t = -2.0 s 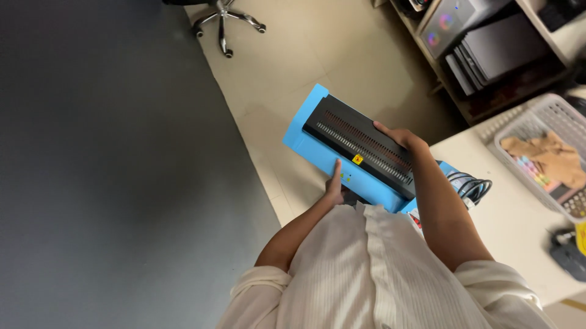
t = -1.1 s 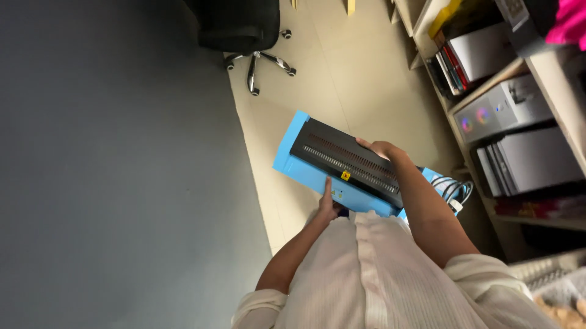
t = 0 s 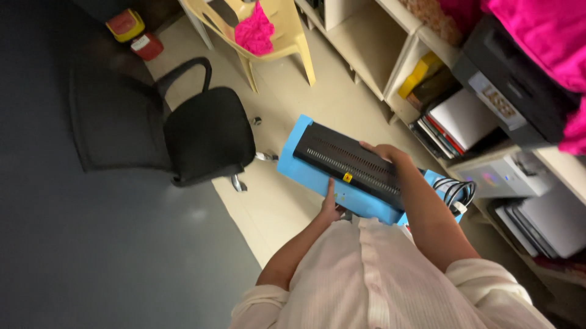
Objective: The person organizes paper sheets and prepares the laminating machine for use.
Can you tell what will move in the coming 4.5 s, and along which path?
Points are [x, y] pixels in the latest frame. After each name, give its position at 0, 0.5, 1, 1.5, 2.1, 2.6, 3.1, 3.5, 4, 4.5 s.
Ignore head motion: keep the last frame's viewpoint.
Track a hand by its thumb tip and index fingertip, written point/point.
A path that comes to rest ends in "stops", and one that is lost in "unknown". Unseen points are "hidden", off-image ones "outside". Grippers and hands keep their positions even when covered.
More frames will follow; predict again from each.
blue and black laminating machine: [359, 175] [341, 95] [320, 43] [314, 27] [346, 53] [350, 62] [342, 73] [340, 75] [340, 78] [336, 73]
left hand: [330, 179]/[343, 186] [316, 98]/[329, 103] [310, 49]/[305, 42] [294, 13]/[300, 30] [328, 37]/[328, 52] [333, 52]/[336, 64] [328, 64]/[329, 75] [325, 63]/[328, 73] [322, 64]/[329, 72] [319, 63]/[325, 72]
right hand: [360, 144]/[369, 159] [341, 67]/[353, 83] [327, 29]/[336, 47] [328, 5]/[331, 26] [360, 34]/[364, 51] [360, 42]/[363, 56] [350, 52]/[351, 66] [351, 56]/[352, 69] [354, 64]/[356, 73] [341, 57]/[351, 69]

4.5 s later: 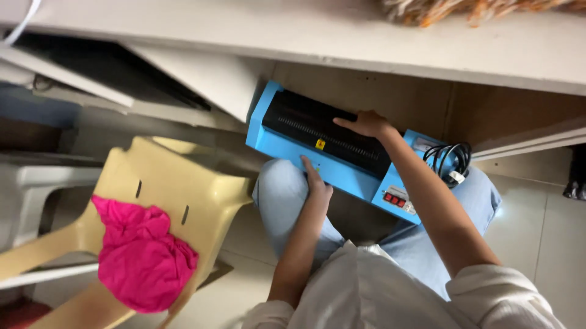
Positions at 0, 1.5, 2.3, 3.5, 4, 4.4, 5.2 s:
coiled black power cord: [447, 163] [447, 163] [447, 163] [447, 163] [442, 158] [444, 130] [432, 120]
left hand: [302, 159]/[315, 155] [308, 170]/[321, 166] [308, 168]/[317, 166] [397, 200]/[391, 178] [427, 157]/[427, 138] [428, 123]/[429, 118] [412, 120]/[408, 111]
right hand: [336, 123]/[356, 117] [350, 204]/[349, 197] [395, 209]/[375, 204] [388, 203]/[374, 197] [379, 203]/[370, 196] [379, 204]/[370, 196] [378, 208]/[366, 202]

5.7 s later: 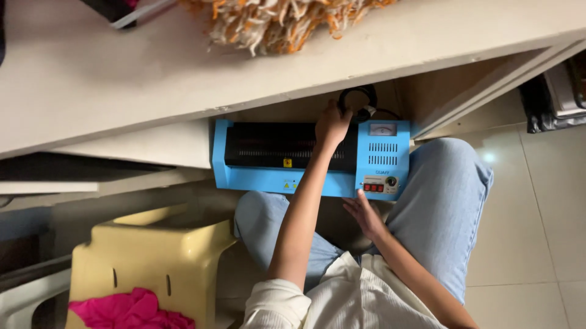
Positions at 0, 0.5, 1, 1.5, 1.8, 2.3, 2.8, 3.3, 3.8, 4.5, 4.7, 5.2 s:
blue and black laminating machine: [309, 157] [314, 150] [319, 149] [322, 145] [321, 144] [321, 143] [319, 141] [321, 140] [321, 137] [320, 132] stops
coiled black power cord: [358, 100] [352, 102] [347, 119] stops
left hand: [350, 108]/[337, 104] [335, 112]/[334, 106] [334, 183]/[336, 186] [304, 179]/[313, 179] [299, 174]/[309, 172] [304, 174]/[313, 172] [302, 171]/[314, 169] [303, 169]/[315, 168] [303, 173]/[305, 170] [303, 169]/[308, 167] [304, 169]/[306, 164] [295, 167]/[301, 163]
right hand: [361, 191]/[351, 191] [369, 177]/[354, 179] [374, 173]/[362, 175] [376, 172]/[362, 174] [365, 167]/[359, 172] [359, 174]/[356, 176] [358, 172]/[356, 174] [359, 171]/[356, 172] [359, 169]/[354, 173] [363, 161]/[361, 167] [363, 160]/[357, 164] [359, 160]/[350, 164]

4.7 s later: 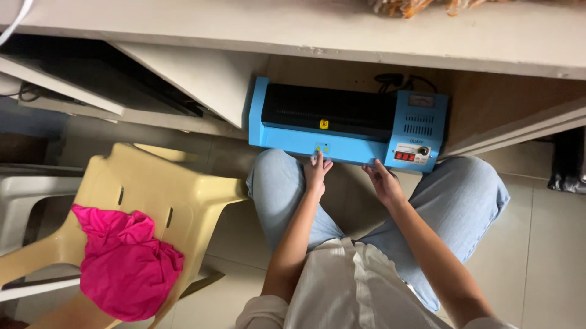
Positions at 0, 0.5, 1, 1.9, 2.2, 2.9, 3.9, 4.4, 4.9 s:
blue and black laminating machine: [347, 123] [345, 122] [343, 118] [347, 119] [348, 119] [347, 112] [346, 111] [346, 107] [344, 103]
left hand: [320, 152]/[322, 150] [311, 149]/[317, 148] [309, 143]/[315, 146] [324, 155]/[305, 149] [322, 157]/[315, 146] [326, 152]/[316, 141] [345, 151]/[325, 139] [344, 145]/[334, 131] [339, 140]/[336, 135]
right hand: [378, 160]/[371, 163] [374, 159]/[364, 161] [372, 154]/[361, 158] [384, 163]/[377, 164] [388, 171]/[385, 159] [389, 165]/[384, 156] [377, 163]/[392, 151] [372, 156]/[388, 140] [373, 149]/[389, 136]

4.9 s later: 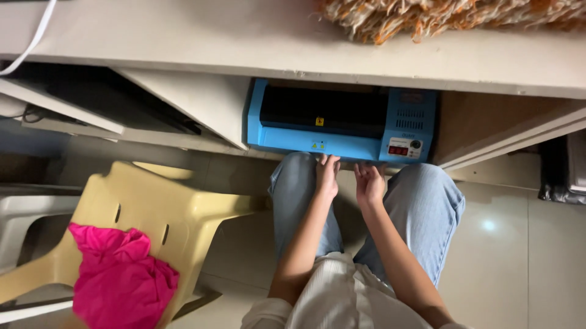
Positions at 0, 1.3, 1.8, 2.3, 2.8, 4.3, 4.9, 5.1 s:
blue and black laminating machine: [341, 121] [340, 119] [331, 125] [336, 129] [336, 132] [347, 121] [346, 103] [345, 96]
left hand: [336, 157]/[333, 151] [322, 149]/[317, 145] [317, 153]/[309, 145] [318, 158]/[316, 148] [327, 167]/[321, 152] [321, 151]/[309, 135] [308, 132]/[301, 118] [317, 124]/[307, 113]
right hand: [370, 165]/[385, 152] [364, 151]/[367, 152] [363, 155]/[362, 156] [373, 170]/[367, 169] [370, 169]/[366, 169] [335, 163]/[341, 138] [331, 137]/[337, 131] [335, 141]/[340, 119]

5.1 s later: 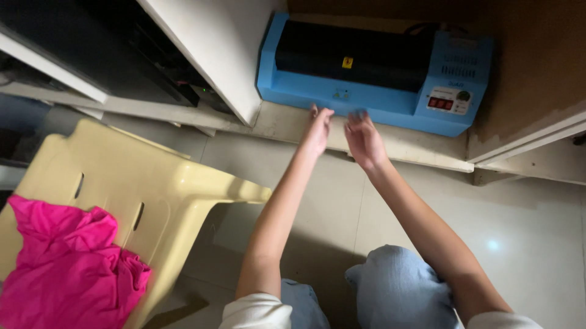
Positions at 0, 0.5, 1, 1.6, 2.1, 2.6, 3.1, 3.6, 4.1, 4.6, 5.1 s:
left hand: [332, 111]/[321, 100] [400, 126]/[390, 107] [391, 122]/[386, 107] [310, 121]/[316, 122] [286, 139]/[282, 129] [266, 177]/[261, 155] unknown
right hand: [355, 127]/[361, 103] [411, 129]/[422, 111] [400, 129]/[405, 118] [316, 122]/[316, 121] [290, 138]/[289, 132] [280, 176]/[269, 157] unknown

